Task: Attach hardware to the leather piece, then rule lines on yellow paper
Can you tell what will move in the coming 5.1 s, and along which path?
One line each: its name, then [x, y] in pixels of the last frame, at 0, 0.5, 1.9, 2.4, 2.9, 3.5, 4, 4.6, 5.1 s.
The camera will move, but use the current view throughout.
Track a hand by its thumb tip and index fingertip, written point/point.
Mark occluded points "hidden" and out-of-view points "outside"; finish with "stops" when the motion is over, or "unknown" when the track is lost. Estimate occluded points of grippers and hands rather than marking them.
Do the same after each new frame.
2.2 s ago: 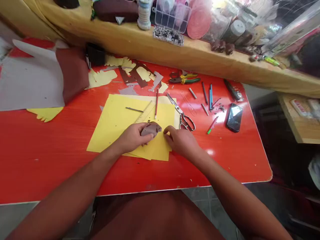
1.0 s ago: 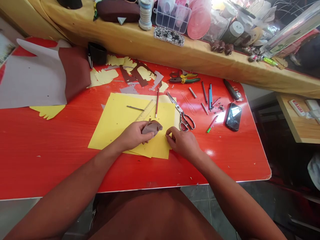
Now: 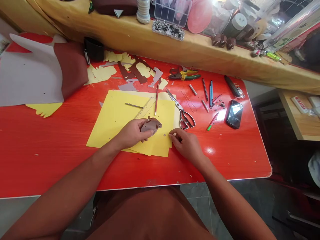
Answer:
right hand: [172, 135]/[170, 135] [168, 136]/[166, 133] [157, 135]/[157, 136] [157, 132]/[158, 134] [158, 132]/[160, 134] [159, 132]/[160, 133] [158, 131]/[158, 131] [159, 132]/[160, 134] [159, 133]/[162, 136]

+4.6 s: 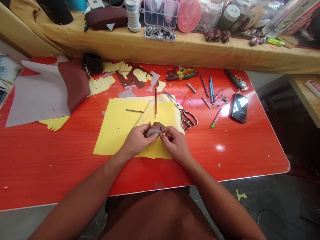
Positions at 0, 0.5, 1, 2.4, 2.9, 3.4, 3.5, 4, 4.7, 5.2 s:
small brown leather piece with grey backing: [155, 129] [156, 131] [156, 131] [156, 129] [159, 138] [155, 141] [154, 141] [158, 137] [160, 138] [159, 139]
left hand: [158, 135]/[151, 137] [157, 135]/[151, 137] [157, 136]/[152, 137] [154, 126]/[154, 127] [159, 136]/[159, 140] [159, 143]/[155, 146] [159, 146]/[154, 148] [154, 145]/[160, 139] [160, 136]/[157, 133] [162, 140]/[156, 137]
right hand: [161, 134]/[162, 136] [161, 136]/[164, 138] [161, 136]/[165, 139] [160, 136]/[162, 140] [166, 130]/[163, 132] [161, 136]/[157, 132] [159, 139]/[155, 135] [164, 133]/[167, 137] [164, 129]/[165, 134] [164, 130]/[166, 136]

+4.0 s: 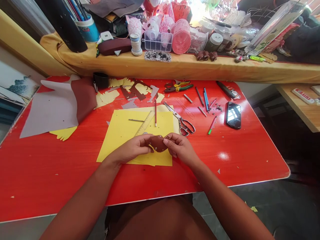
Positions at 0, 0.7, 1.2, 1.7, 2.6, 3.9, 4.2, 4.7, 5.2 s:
small brown leather piece with grey backing: [158, 143] [160, 144] [160, 145] [160, 143] [159, 144] [155, 147] stops
left hand: [154, 152]/[160, 145] [160, 143]/[157, 140] [161, 146]/[156, 144] [160, 142]/[157, 140] [161, 145]/[156, 140] [158, 145]/[156, 145] [155, 145]/[153, 146] unknown
right hand: [164, 140]/[166, 144] [164, 136]/[165, 141] [163, 137]/[165, 143] [164, 137]/[166, 143] [164, 138]/[163, 142] [219, 115]/[218, 120] [219, 109]/[218, 111] [215, 109]/[214, 109] [214, 110]/[215, 112]

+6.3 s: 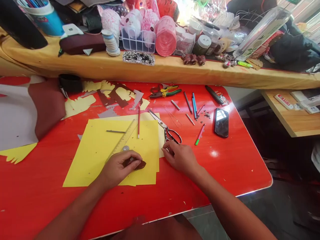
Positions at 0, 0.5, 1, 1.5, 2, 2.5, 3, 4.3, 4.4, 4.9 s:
right hand: [165, 148]/[164, 148] [164, 152]/[163, 151] [163, 153]/[161, 152] [161, 154]/[158, 152] [161, 154]/[158, 152] [162, 155]/[159, 154] [159, 158]/[158, 157] [141, 161]/[143, 162] [141, 160]/[143, 160] [144, 159]/[144, 159]

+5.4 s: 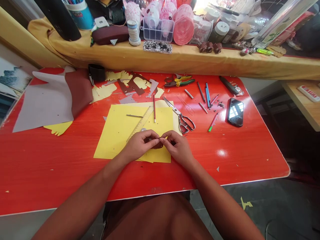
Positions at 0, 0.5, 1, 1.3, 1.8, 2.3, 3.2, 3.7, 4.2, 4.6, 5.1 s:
left hand: [161, 141]/[159, 141] [162, 140]/[159, 141] [160, 139]/[156, 139] [161, 142]/[158, 142] [162, 141]/[158, 142] [159, 141]/[158, 137] [158, 138]/[158, 137] [155, 143]/[159, 139] [152, 144]/[160, 140] [153, 144]/[159, 138] [156, 142]/[157, 137]
right hand: [161, 138]/[162, 139] [162, 139]/[163, 141] [161, 140]/[162, 142] [161, 140]/[162, 141] [161, 139]/[163, 142] [161, 139]/[164, 142] [159, 143]/[160, 145] [158, 144]/[159, 146] [157, 145]/[158, 146] [156, 145]/[156, 142] [158, 144]/[160, 146]

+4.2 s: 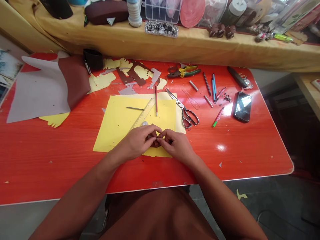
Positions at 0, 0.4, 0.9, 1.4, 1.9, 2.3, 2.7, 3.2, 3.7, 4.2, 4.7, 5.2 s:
small brown leather piece with grey backing: [155, 141] [156, 141] [156, 140] [156, 141] [162, 137] [163, 136] [163, 138] [163, 138] [163, 136] [165, 137] [164, 138] [163, 140]
left hand: [154, 138]/[162, 134] [155, 138]/[161, 132] [157, 136]/[159, 131] [157, 139]/[155, 140] [158, 135]/[158, 138] [157, 135]/[161, 138] [159, 137]/[160, 139] [158, 138]/[161, 141] [158, 140]/[162, 142] [158, 142]/[164, 146] [159, 141]/[163, 144] [162, 141]/[161, 141]
right hand: [159, 140]/[159, 141] [158, 140]/[158, 137] [160, 139]/[161, 141] [159, 139]/[161, 141] [165, 138]/[163, 138] [165, 138]/[162, 139] [165, 141]/[163, 141] [164, 141]/[163, 142] [166, 142]/[164, 144] [168, 143]/[168, 144] [166, 144]/[164, 144] [165, 141]/[166, 142]

